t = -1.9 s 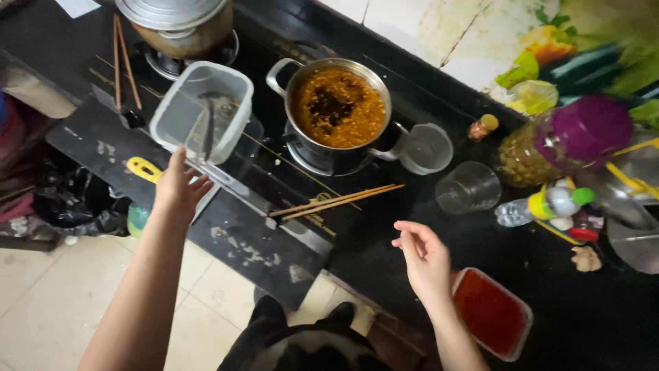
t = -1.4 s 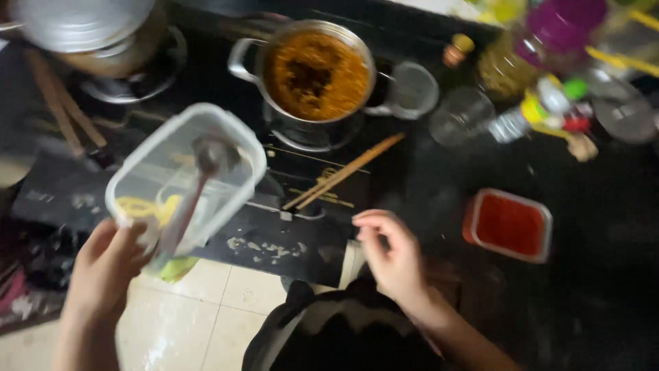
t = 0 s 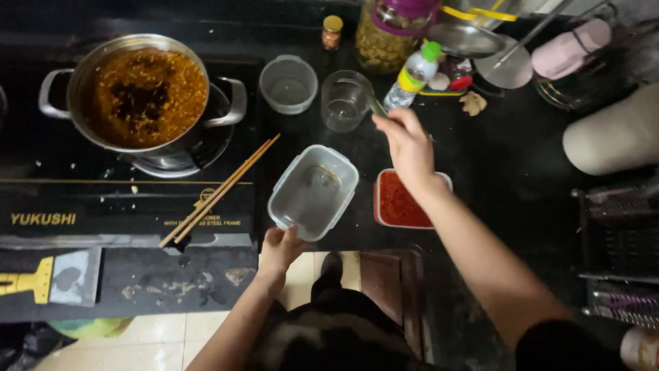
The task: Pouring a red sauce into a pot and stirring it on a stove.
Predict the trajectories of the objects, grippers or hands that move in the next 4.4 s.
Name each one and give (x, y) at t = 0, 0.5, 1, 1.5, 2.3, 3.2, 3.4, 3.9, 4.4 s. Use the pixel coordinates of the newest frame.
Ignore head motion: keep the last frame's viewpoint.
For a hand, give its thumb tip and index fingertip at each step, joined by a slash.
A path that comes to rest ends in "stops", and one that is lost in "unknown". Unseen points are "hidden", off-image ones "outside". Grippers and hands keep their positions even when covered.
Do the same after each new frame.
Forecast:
clear rectangular plastic container with clip tabs: (314, 192) (317, 186) (289, 182) stops
metal spoon: (369, 103) (356, 92) (336, 90) stops
small two-handled steel pot: (142, 97) (142, 97) (142, 97) (139, 81) (218, 130) (394, 201) (394, 202) (389, 191) (384, 182)
left hand: (294, 225)/(293, 231) (284, 210)/(278, 206) (21, 127)/(39, 121) (7, 58)/(29, 66) (73, 136)/(89, 145) (299, 223)/(307, 228) (302, 225)/(310, 231) stops
right hand: (386, 128)/(378, 118) (393, 128)/(375, 102) (265, 105)/(260, 100) (219, 84)/(232, 76) (304, 112)/(313, 103) (460, 166)/(465, 160) (456, 163)/(462, 157) (446, 143)/(450, 136) (433, 130)/(438, 123)

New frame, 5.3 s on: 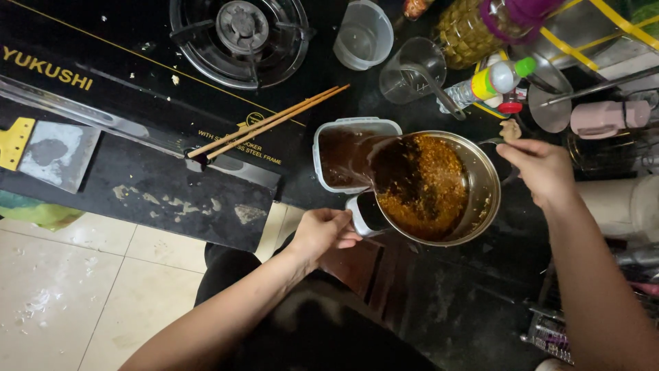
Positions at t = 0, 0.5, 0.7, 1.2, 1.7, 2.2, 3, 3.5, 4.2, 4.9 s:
small two-handled steel pot: (436, 188) (435, 186) (438, 186) (439, 183) (439, 180) (435, 174) (422, 161) (436, 166) (308, 43) (269, 16)
left hand: (348, 211)/(353, 219) (350, 214)/(358, 223) (353, 216)/(362, 224) (356, 220)/(364, 228) (357, 221)/(367, 229) (360, 226)/(369, 230) (365, 237)/(366, 233) (358, 222)/(363, 226) outside outside
right hand: (500, 147)/(504, 144) (500, 140)/(505, 134) (503, 138)/(507, 131) (503, 131)/(509, 128) (501, 126)/(511, 122) (489, 111)/(502, 108) (432, 71)/(456, 61) (483, 85)/(511, 96) (403, 68)/(402, 75) (345, 58)/(353, 41)

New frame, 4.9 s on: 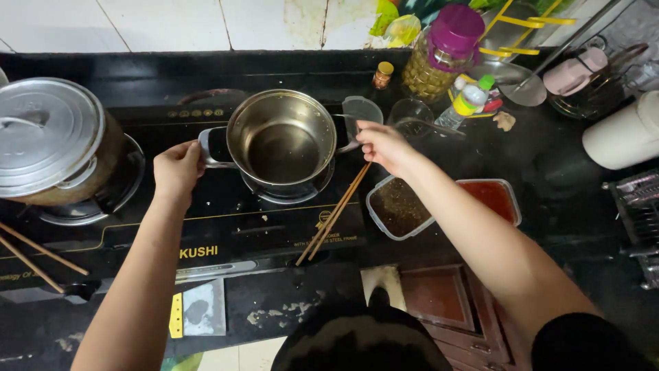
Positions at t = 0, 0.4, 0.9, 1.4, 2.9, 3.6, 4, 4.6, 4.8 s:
small two-handled steel pot: (281, 139) (283, 137) (336, 128) stops
rectangular plastic tub of red sauce: (488, 201) (488, 201) (488, 201) (488, 201) (522, 195) (513, 215) (387, 233) (251, 141) (254, 121)
pair of wooden chopsticks: (334, 213) (334, 213) (334, 213) (334, 213) (334, 213) (334, 213) (334, 213) (355, 203) (382, 185)
left hand: (197, 143)/(203, 143) (197, 143)/(203, 145) (247, 176)/(231, 162) (459, 260)/(458, 254) (499, 189)/(502, 194) (504, 236)/(493, 222) (353, 266)/(356, 239) (200, 158)/(227, 142) (207, 130)/(231, 119)
right hand: (358, 137)/(354, 123) (358, 134)/(355, 121) (401, 193)/(392, 180) (552, 242)/(538, 234) (565, 179)/(547, 182) (570, 177)/(536, 180) (471, 179)/(422, 186) (348, 243)/(335, 227) (392, 224)/(374, 213)

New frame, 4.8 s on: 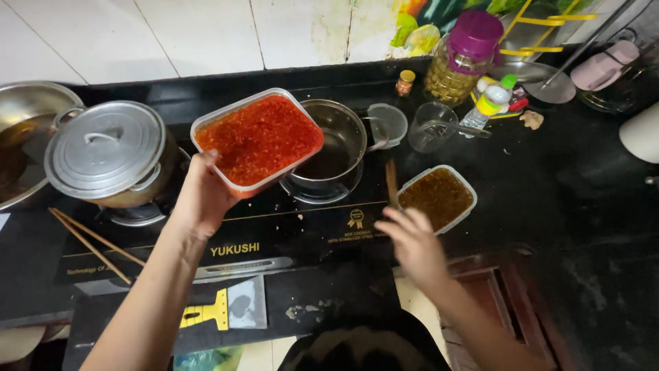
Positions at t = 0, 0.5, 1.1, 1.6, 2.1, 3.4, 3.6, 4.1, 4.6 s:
rectangular plastic tub of red sauce: (257, 141) (275, 124) (271, 118) (286, 118) (297, 113) (293, 109) (291, 107) (295, 109) (297, 110)
pair of wooden chopsticks: (393, 196) (449, 169) (446, 167) (366, 158) (329, 180) (335, 189) (340, 185) (348, 179) (336, 186)
left hand: (212, 152)/(237, 141) (238, 124)/(248, 120) (252, 113)/(242, 111) (284, 126)/(258, 97) (296, 130)/(273, 94) (283, 116)/(263, 86) (284, 113)/(264, 89) (287, 112)/(268, 88) (290, 115)/(271, 87)
right hand: (397, 235)/(378, 224) (473, 174)/(471, 165) (478, 161)/(478, 148) (400, 148)/(397, 134) (377, 179)/(369, 175) (370, 197)/(367, 201) (378, 192)/(375, 198) (373, 189)/(371, 193) (364, 196)/(364, 200)

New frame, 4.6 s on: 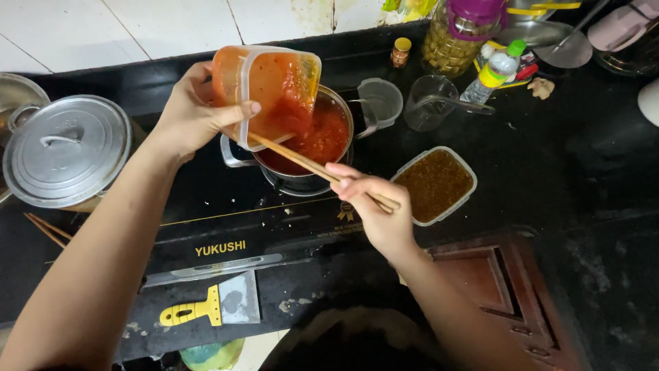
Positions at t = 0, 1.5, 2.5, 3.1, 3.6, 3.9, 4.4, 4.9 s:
rectangular plastic tub of red sauce: (266, 96) (261, 106) (256, 105) (256, 101) (267, 108) (265, 110) (268, 108) (262, 109)
pair of wooden chopsticks: (323, 171) (362, 71) (370, 105) (370, 136) (308, 145) (319, 138) (321, 140) (340, 141)
left hand: (255, 105)/(234, 71) (249, 112)/(237, 82) (243, 122)/(226, 71) (244, 121)/(225, 67) (243, 119)/(240, 84) (242, 120)/(239, 86) (243, 114)/(241, 87) (247, 120)/(239, 83)
right hand: (343, 191)/(343, 197) (395, 55)/(402, 70) (414, 102)/(417, 113) (398, 139)/(400, 145) (338, 160)/(334, 181) (342, 158)/(339, 180) (336, 155)/(334, 175) (350, 149)/(345, 166)

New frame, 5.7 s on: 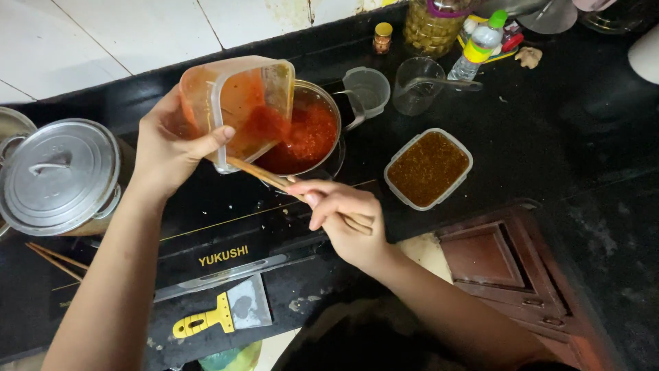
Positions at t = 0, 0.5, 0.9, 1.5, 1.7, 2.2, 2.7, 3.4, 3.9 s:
rectangular plastic tub of red sauce: (238, 111) (233, 109) (236, 103) (239, 100) (244, 105) (249, 105) stops
pair of wooden chopsticks: (297, 193) (302, 182) (301, 194) (311, 178) (322, 173) (324, 170) (314, 174) (316, 161) (329, 164)
left hand: (231, 131)/(213, 82) (230, 129)/(205, 80) (231, 127)/(206, 70) (232, 118)/(213, 68) (233, 118)/(211, 68) (250, 126)/(220, 65) (253, 129)/(220, 67) (258, 137)/(225, 71) (263, 146)/(219, 76)
right hand: (312, 203)/(315, 224) (324, 197)/(326, 217) (325, 211)/(329, 235) (340, 190)/(337, 213) (347, 185)/(342, 206) (340, 181)/(335, 194) (329, 188)/(322, 201) (329, 172)/(324, 183) (340, 174)/(335, 184)

